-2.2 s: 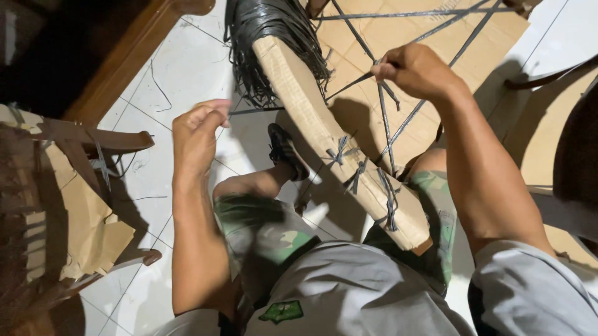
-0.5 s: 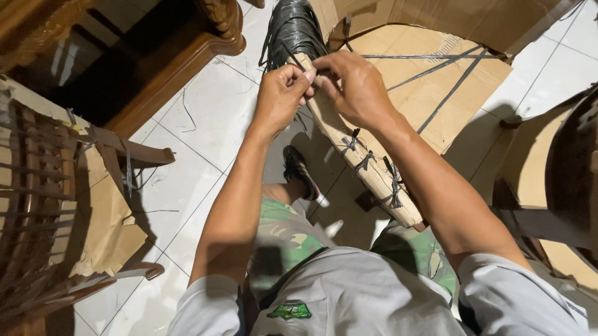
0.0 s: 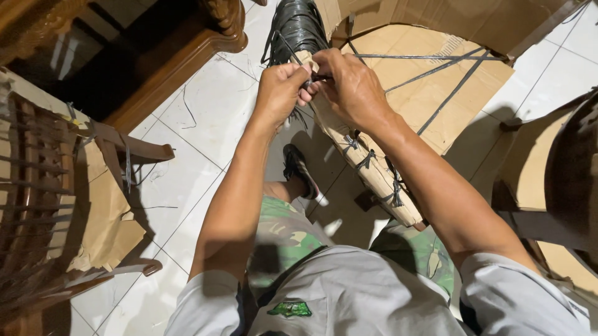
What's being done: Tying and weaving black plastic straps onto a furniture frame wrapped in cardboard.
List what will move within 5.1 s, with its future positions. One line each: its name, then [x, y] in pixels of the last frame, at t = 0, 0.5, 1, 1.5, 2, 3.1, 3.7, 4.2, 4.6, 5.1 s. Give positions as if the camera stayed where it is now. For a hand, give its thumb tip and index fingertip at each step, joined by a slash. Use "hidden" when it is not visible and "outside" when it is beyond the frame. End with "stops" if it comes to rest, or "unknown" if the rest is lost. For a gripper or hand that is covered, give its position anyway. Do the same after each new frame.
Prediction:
black plastic strap: [311, 80] [307, 86] [307, 89] [312, 87] [318, 86] [328, 77] [323, 82] [322, 85] [334, 92] [331, 92]
left hand: [309, 68]/[313, 82] [299, 65]/[308, 82] [301, 66]/[289, 57] [313, 92]/[310, 80] [298, 97]/[299, 104] [327, 81]/[326, 84] [317, 75]/[314, 77] [307, 78]/[314, 67] [322, 77]/[328, 73] [324, 82]/[330, 74]
right hand: [323, 86]/[319, 58] [319, 87]/[314, 73] [315, 87]/[320, 86] [318, 79]/[321, 88] [327, 72]/[339, 80] [332, 66]/[334, 71] [331, 88]/[334, 95] [330, 92]/[336, 99] [325, 80]/[314, 77] [324, 82]/[322, 83]

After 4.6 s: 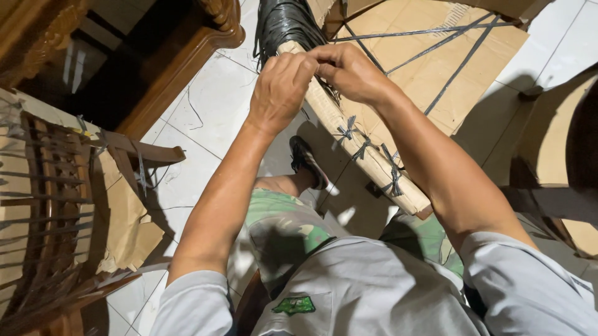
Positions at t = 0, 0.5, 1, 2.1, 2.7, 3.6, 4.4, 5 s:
black plastic strap: [322, 81] [319, 82] [308, 68] [308, 68] [314, 68] stops
black plastic strap: hidden hidden hidden hidden hidden [299, 33] outside [368, 34]
left hand: [308, 67]/[313, 62] [310, 72]/[314, 63] [300, 73]/[304, 68] [299, 75]/[296, 70] [277, 72]/[272, 64] [273, 35]/[275, 33] [303, 8]/[297, 32] [241, 38]/[245, 63]
right hand: [312, 70]/[301, 68] [311, 72]/[310, 73] [314, 67]/[312, 69] [318, 65]/[312, 65] [330, 53]/[323, 52] [325, 51]/[323, 36] outside [468, 19]/[455, 32]

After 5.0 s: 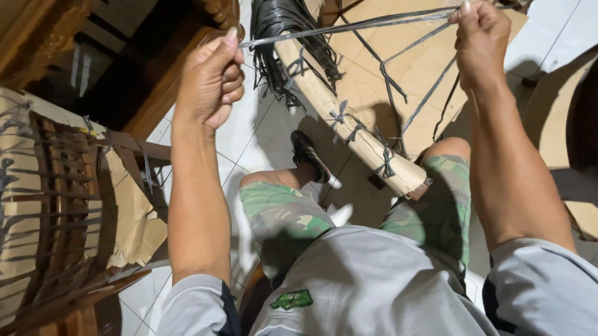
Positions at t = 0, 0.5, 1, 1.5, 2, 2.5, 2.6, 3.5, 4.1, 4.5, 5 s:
black plastic strap: [360, 25] [365, 82] [415, 67] [353, 132] [361, 116] [367, 92] [346, 82] [322, 71] [312, 91] [322, 93] [325, 88]
left hand: [230, 35]/[236, 60] [352, 81]/[347, 92] [257, 103]/[264, 107] [302, 138]/[305, 142] [274, 136]/[281, 144] [321, 92]/[319, 71] [327, 96]/[324, 65] [320, 72]/[319, 79] [307, 66]/[304, 64] [305, 85]/[300, 52] [330, 94]/[319, 85]
right hand: [465, 4]/[452, 19] [369, 92]/[354, 73] [417, 89]/[408, 93] [354, 137]/[354, 143] [390, 91]/[398, 101] [371, 71]/[378, 78] [355, 73]/[363, 80] [332, 70]/[335, 72] [322, 90]/[325, 85] [325, 87]/[325, 101] [331, 82]/[331, 91]

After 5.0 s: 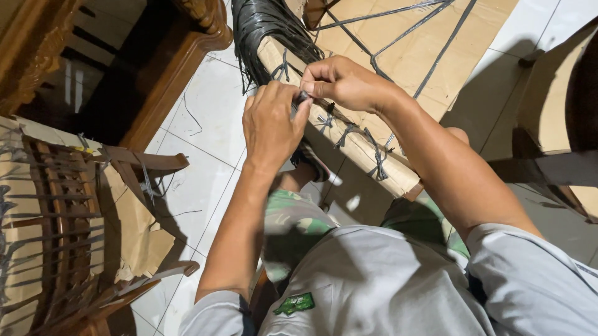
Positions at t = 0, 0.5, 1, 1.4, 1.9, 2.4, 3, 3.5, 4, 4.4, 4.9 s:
black plastic strap: [303, 95] [302, 90] [300, 93] [308, 87] [314, 81] [313, 86] [313, 84] [318, 73] [313, 91] [310, 89] [314, 98]
left hand: [308, 101]/[297, 93] [294, 96]/[292, 97] [284, 97]/[289, 107] [296, 75]/[300, 76] [319, 63]/[324, 67] [308, 70]/[313, 69] [315, 91]/[312, 90] [316, 80]/[315, 82] [309, 84]/[305, 84] [298, 84]/[301, 79] [316, 79]/[319, 71]
right hand: [308, 89]/[309, 98] [307, 85]/[312, 90] [313, 88]/[321, 96] [318, 89]/[322, 95] [321, 91]/[327, 99] [326, 86]/[330, 93] [323, 79]/[327, 86] [329, 81]/[331, 93] [329, 99]/[335, 109] [327, 96]/[330, 104] [322, 88]/[319, 93]

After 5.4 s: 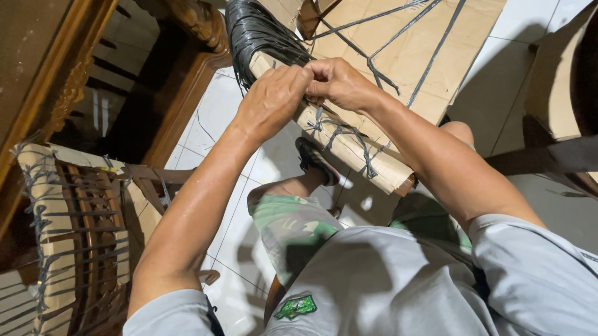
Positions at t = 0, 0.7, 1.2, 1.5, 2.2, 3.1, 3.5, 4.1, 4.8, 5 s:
black plastic strap: [307, 97] [303, 95] [298, 92] [296, 90] [292, 91] [296, 100] stops
left hand: [303, 86]/[305, 77] [296, 90]/[300, 76] [288, 93]/[288, 73] [286, 92]/[284, 77] [282, 97]/[276, 80] [277, 195]/[262, 185] [275, 203]/[260, 192] stops
right hand: [303, 90]/[303, 90] [303, 90]/[300, 91] [302, 90]/[301, 91] [305, 88]/[303, 89] [322, 80]/[316, 77] [436, 149]/[445, 128] [443, 151]/[454, 132] [440, 149]/[445, 138] stops

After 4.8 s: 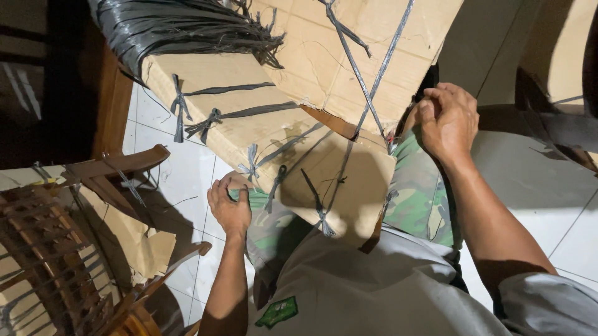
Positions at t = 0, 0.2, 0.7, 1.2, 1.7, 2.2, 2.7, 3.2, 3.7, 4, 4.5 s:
black plastic strap: hidden hidden hidden [140, 31] [122, 19] [310, 31] [347, 92] [355, 113] [329, 144] [333, 121] [312, 118]
left hand: [246, 186]/[231, 178] [246, 187]/[230, 178] [156, 129]/[156, 125] [124, 61]/[124, 60] outside [277, 62]/[267, 63] [244, 148]/[243, 150] [250, 178]/[250, 182] [286, 170]/[285, 168] [213, 174]/[215, 175] [230, 144]/[231, 142]
right hand: [423, 106]/[426, 94] [423, 106]/[425, 95] [429, 104]/[432, 93] [434, 105]/[436, 95] [437, 88]/[440, 66] [342, 41]/[329, 43] [434, 48]/[430, 58] [420, 79]/[416, 74] [331, 156]/[332, 157] [375, 103]/[368, 107] [319, 124]/[327, 128]

